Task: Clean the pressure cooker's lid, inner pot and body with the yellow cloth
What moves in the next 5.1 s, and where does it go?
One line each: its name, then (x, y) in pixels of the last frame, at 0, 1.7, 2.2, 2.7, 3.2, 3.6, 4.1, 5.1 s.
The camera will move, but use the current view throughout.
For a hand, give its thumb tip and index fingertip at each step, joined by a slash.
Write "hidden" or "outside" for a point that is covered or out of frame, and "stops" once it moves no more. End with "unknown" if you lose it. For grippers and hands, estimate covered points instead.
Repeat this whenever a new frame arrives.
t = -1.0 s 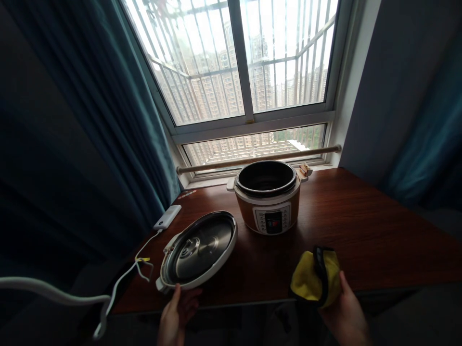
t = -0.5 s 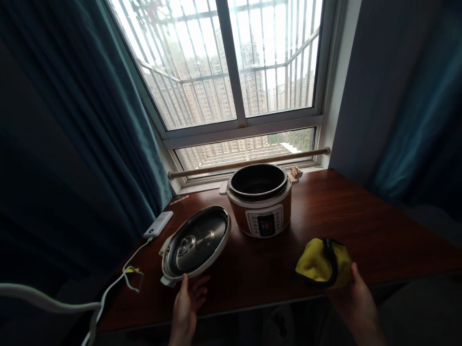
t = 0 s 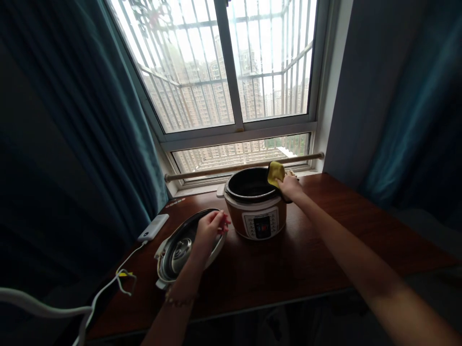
inner pot: (253, 185) (313, 175) (332, 283) (279, 287) (276, 266) (263, 246) (269, 256) (281, 250)
yellow cloth: (276, 176) (377, 154) (375, 264) (318, 263) (313, 247) (294, 229) (303, 236) (312, 227)
left hand: (227, 212)/(228, 217) (265, 178)/(255, 189) (293, 288)/(284, 302) (243, 304)/(239, 318) (240, 276)/(237, 289) (235, 254)/(231, 263) (240, 268)/(235, 279) (250, 259)/(235, 249)
right hand: (279, 178)/(284, 180) (367, 163)/(370, 160) (370, 271)/(372, 265) (318, 269)/(318, 263) (310, 251)/(311, 249) (293, 233)/(295, 232) (300, 241)/(302, 239) (310, 233)/(312, 230)

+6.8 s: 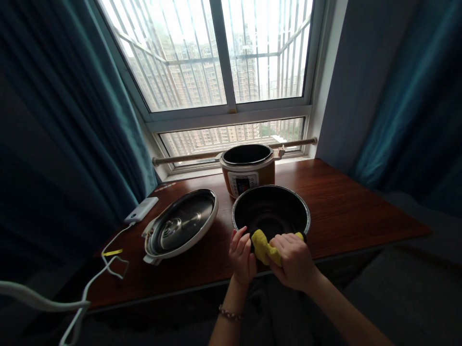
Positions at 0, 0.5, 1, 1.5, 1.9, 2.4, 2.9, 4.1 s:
yellow cloth: (269, 248) (295, 237) (297, 205) (283, 197) (265, 195) (288, 204) (276, 239) (272, 251)
left hand: (252, 253)/(256, 240) (251, 250)/(257, 240) (248, 248)/(257, 242) (248, 247)/(258, 242) (252, 245)/(258, 242) (254, 245)/(258, 240) (255, 245)/(259, 240) (269, 243)/(261, 250)
right hand: (268, 257)/(273, 255) (299, 237)/(302, 242) (296, 208)/(298, 212) (282, 200)/(275, 199) (268, 197)/(260, 202) (290, 207)/(288, 209) (277, 235)/(285, 243) (296, 235)/(294, 247)

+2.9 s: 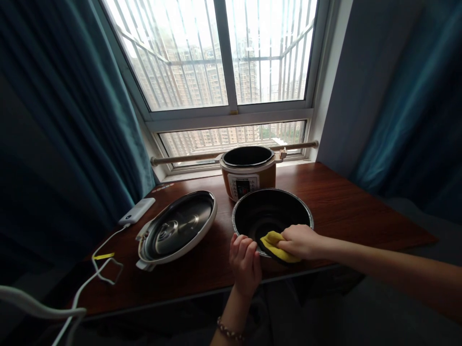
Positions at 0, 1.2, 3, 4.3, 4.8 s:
inner pot: (273, 224) (276, 227) (276, 235) (277, 229) (276, 234)
yellow cloth: (278, 246) (274, 259) hidden (243, 256) (286, 256)
left hand: (255, 252)/(260, 247) (271, 250)/(262, 258) unknown
right hand: (278, 242)/(287, 250) (299, 242)/(297, 256) (306, 238)/(311, 258) (244, 240)/(258, 258) (272, 266)/(284, 268)

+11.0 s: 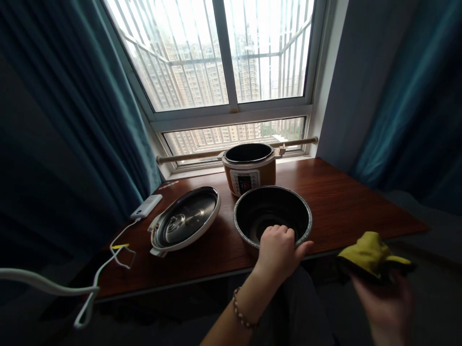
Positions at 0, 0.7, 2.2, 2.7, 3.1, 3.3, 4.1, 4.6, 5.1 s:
inner pot: (273, 220) (265, 228) (277, 213) (274, 215) (271, 215) (269, 212) (272, 220) (273, 224) (270, 224)
yellow cloth: (374, 258) (315, 246) (320, 211) (316, 209) (302, 211) (283, 212) (295, 209) (302, 215) (293, 211)
left hand: (310, 245)/(294, 246) (292, 265)/(293, 268) (263, 248)/(270, 243) (258, 250)/(264, 244) (260, 251)/(266, 243) (260, 252)/(270, 251) (257, 262)/(262, 250) (260, 270)/(262, 248) (266, 271)/(271, 255)
right hand: (396, 267)/(384, 252) (313, 249)/(305, 243) (306, 221)/(304, 216) (302, 219)/(298, 215) (277, 237)/(274, 228) (259, 244)/(255, 226) (282, 228)/(280, 216) (291, 231)/(288, 219) (276, 239)/(273, 220)

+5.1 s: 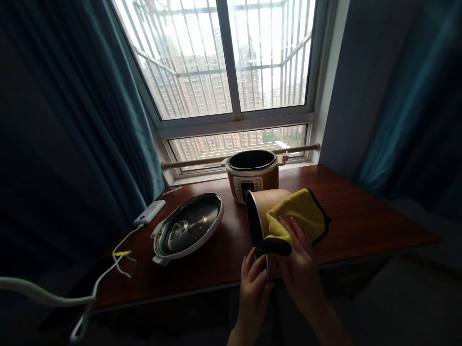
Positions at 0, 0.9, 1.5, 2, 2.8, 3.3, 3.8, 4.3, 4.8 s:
inner pot: (274, 232) (279, 232) (278, 240) (280, 238) (277, 233) (275, 236) (281, 239) (277, 238) (268, 237)
yellow cloth: (297, 219) (301, 224) (300, 220) (307, 220) (297, 222) (300, 217) (294, 196) (282, 207) (267, 208)
left hand: (270, 282)/(275, 265) (263, 282)/(267, 264) (273, 295)/(277, 283) (274, 294)/(277, 273) (272, 288)/(276, 278) (268, 282)/(275, 271) (266, 283)/(275, 271) (284, 286)/(284, 272) (260, 296)/(268, 280)
right hand: (281, 249)/(277, 228) (290, 244)/(291, 224) (288, 240)/(283, 227) (302, 238)/(298, 224) (282, 250)/(274, 234) (291, 237)/(284, 225) (289, 213)/(283, 211) (273, 223)/(264, 210) (280, 209)/(270, 218)

